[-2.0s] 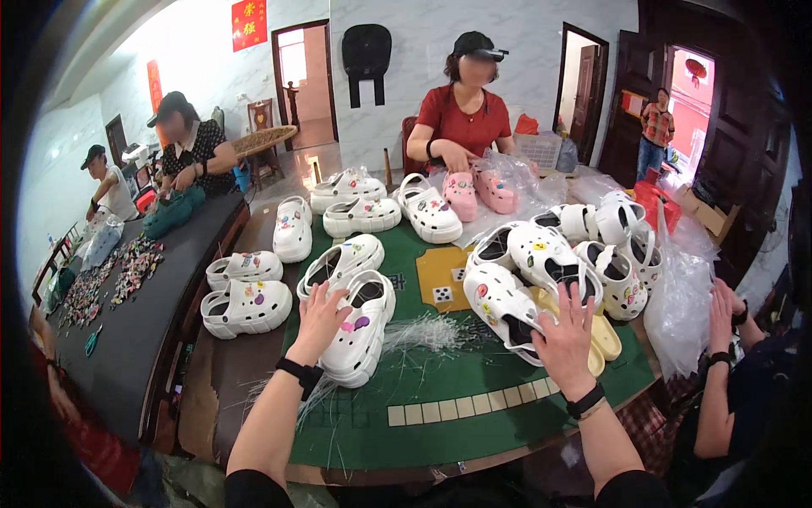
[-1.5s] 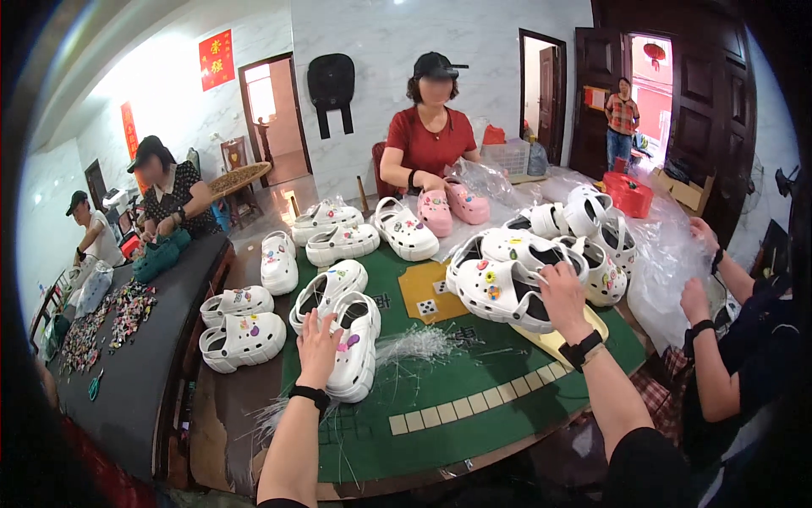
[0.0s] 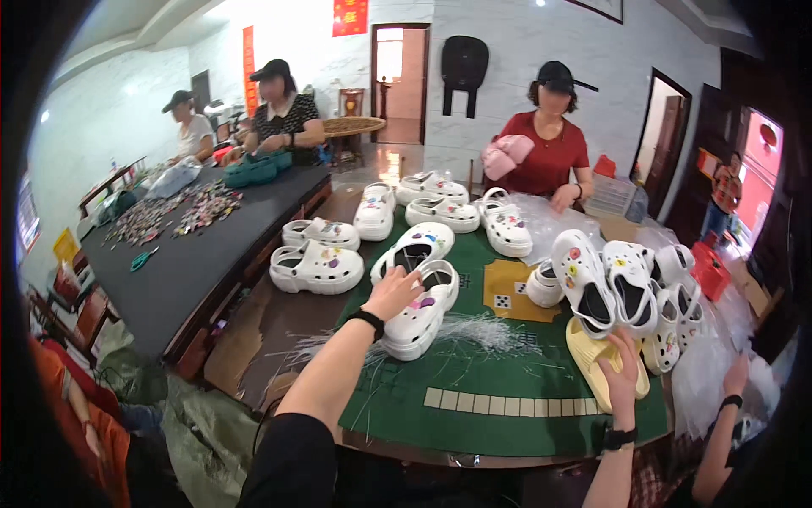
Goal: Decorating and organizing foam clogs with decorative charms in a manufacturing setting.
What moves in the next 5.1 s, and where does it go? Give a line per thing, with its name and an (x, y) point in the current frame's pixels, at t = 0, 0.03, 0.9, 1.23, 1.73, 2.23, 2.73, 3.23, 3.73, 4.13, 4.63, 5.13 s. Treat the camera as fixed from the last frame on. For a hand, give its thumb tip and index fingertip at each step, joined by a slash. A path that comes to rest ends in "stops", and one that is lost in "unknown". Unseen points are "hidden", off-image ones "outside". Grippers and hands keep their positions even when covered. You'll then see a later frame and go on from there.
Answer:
white clog with pink bow and purple charms: (422, 309) (422, 309) (445, 363) (453, 365) (464, 372) (486, 423) (499, 429) (494, 418) (451, 418) (457, 388) stops
white clog with blue, green and purple charms: (414, 251) (412, 251) (382, 359) (390, 358) (391, 360) (411, 371) (376, 362) (395, 389) (396, 399) (386, 396) stops
thin clear plastic tie: hidden hidden hidden hidden hidden hidden hidden hidden hidden hidden (554, 408) (563, 490)
left hand: (419, 294)/(415, 282) (422, 293)/(418, 281) (418, 400)/(405, 379) (407, 412)/(415, 401) (410, 411)/(419, 404) (404, 386)/(405, 381) (372, 396)/(382, 387) (374, 426)/(383, 411) (396, 451)/(401, 436) (413, 455)/(413, 439) (547, 412)/(549, 397) (479, 339)/(489, 333)
right hand: (598, 363)/(607, 336) (601, 366)/(609, 341) (445, 438)/(476, 392) (455, 423)/(480, 379) (500, 363)/(484, 352) (510, 436)/(496, 419) (552, 406)/(540, 401) (517, 439)/(511, 433) (481, 440)/(474, 436) (538, 370)/(535, 353) (565, 404)/(563, 398) (573, 504)/(571, 503)

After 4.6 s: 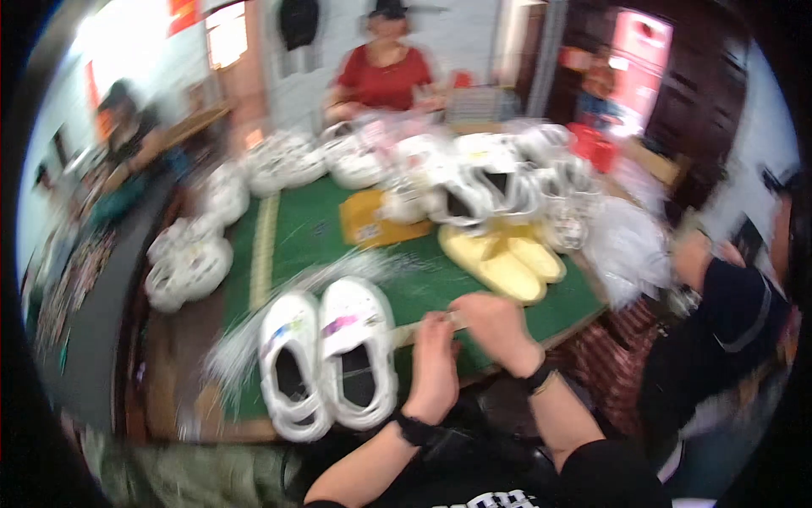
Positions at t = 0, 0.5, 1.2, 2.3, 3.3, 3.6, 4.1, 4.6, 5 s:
thin clear plastic tie: (454, 323) (511, 400) (486, 405) (378, 397) (367, 349) (336, 361) (323, 361) (311, 361) (333, 345)
left hand: (448, 329)/(446, 313) (353, 281)/(363, 272) (425, 417)/(432, 426) (353, 427)/(357, 414) (378, 414)/(375, 385) (370, 425)/(364, 396) (371, 427)/(353, 387) (352, 412)/(350, 389) (341, 431)/(357, 429)
right hand: (462, 315)/(457, 310) (530, 410)/(530, 409) (528, 398)/(520, 397) (401, 379)/(394, 376) (382, 338)/(380, 331) (355, 357)/(356, 351) (352, 369)/(353, 366) (345, 375)/(338, 371) (351, 336)/(346, 329)

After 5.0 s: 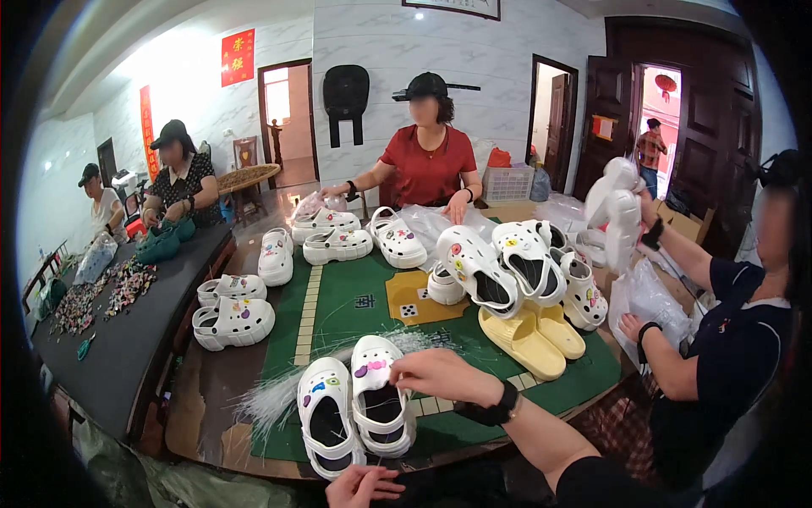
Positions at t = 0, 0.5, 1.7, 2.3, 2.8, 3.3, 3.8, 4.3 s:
thin clear plastic tie: (382, 399) (314, 454) (330, 455) (364, 431) (360, 445) (408, 435) (399, 451) (394, 453)
left hand: (376, 471)/(390, 473) (300, 488)/(298, 476) (334, 457)/(343, 456) (350, 443)/(351, 431) (279, 431)/(291, 431) (370, 438)/(375, 429) (397, 459)/(389, 445) (402, 465)/(384, 442)
right hand: (400, 393)/(396, 387) (334, 463)/(329, 449) (338, 446)/(338, 440) (378, 432)/(378, 423) (434, 434)/(430, 427) (455, 433)/(467, 429) (410, 452)/(410, 447) (411, 455)/(406, 455)

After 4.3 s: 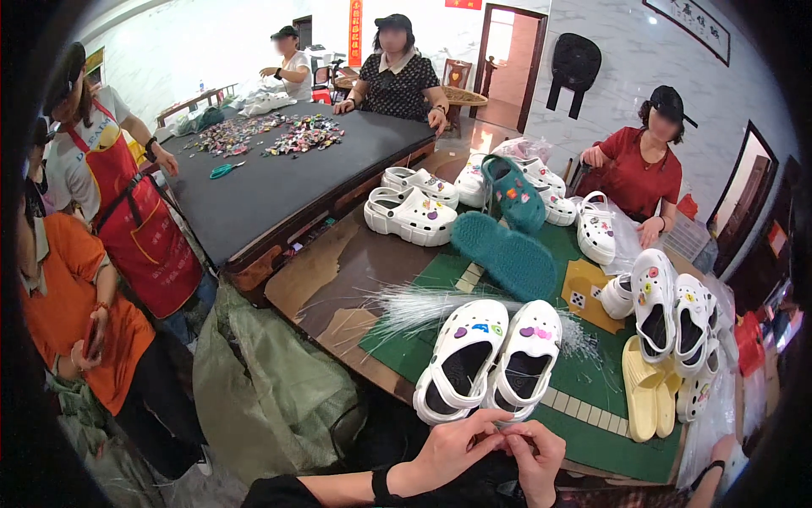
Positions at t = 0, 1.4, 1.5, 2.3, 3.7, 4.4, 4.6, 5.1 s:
white clog with pink bow and purple charms: (525, 358) (525, 358) (525, 358) (525, 358) (684, 333) (713, 351) (720, 353) (720, 353)
white clog with blue, green and purple charms: (462, 359) (462, 359) (462, 359) (462, 359) (650, 292) (718, 307) stops
left hand: (501, 439)/(505, 410) (476, 398)/(478, 389) (476, 400)/(478, 391) (470, 435)/(476, 432) (474, 362)/(476, 357) (458, 292)/(461, 293) (454, 258)/(465, 229) (470, 264)/(484, 234)
right hand: (512, 434)/(508, 431) (524, 431)/(518, 421) (525, 433)/(520, 422) (715, 449)/(711, 447) (660, 327)/(669, 314) (732, 325)/(732, 325) (679, 326)/(681, 322) (581, 357)/(585, 348)

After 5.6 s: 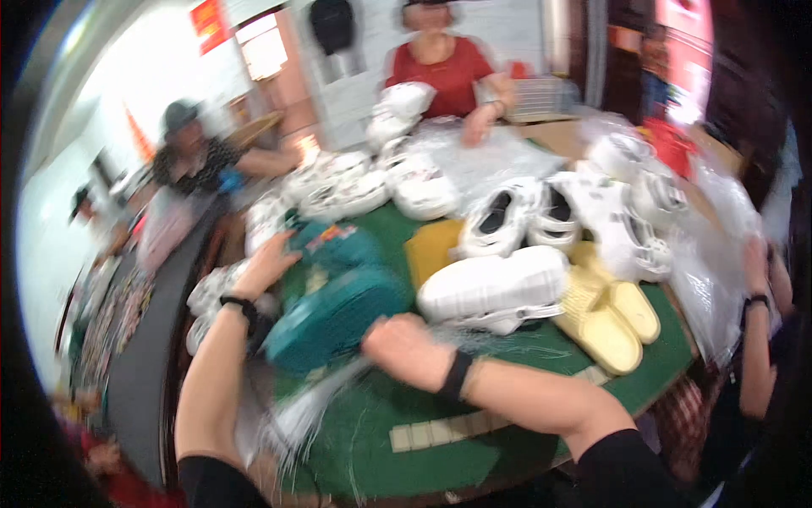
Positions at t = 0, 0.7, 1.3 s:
teal clog with charms: (336, 317) (364, 301) (360, 341)
teal clog with charms: (334, 244) (338, 262) (294, 315)
left hand: (297, 259)/(291, 231) (298, 252)/(297, 231) (251, 293)/(252, 281)
right hand: (383, 350)/(380, 347) (299, 330)/(302, 329) (373, 363)/(361, 348)

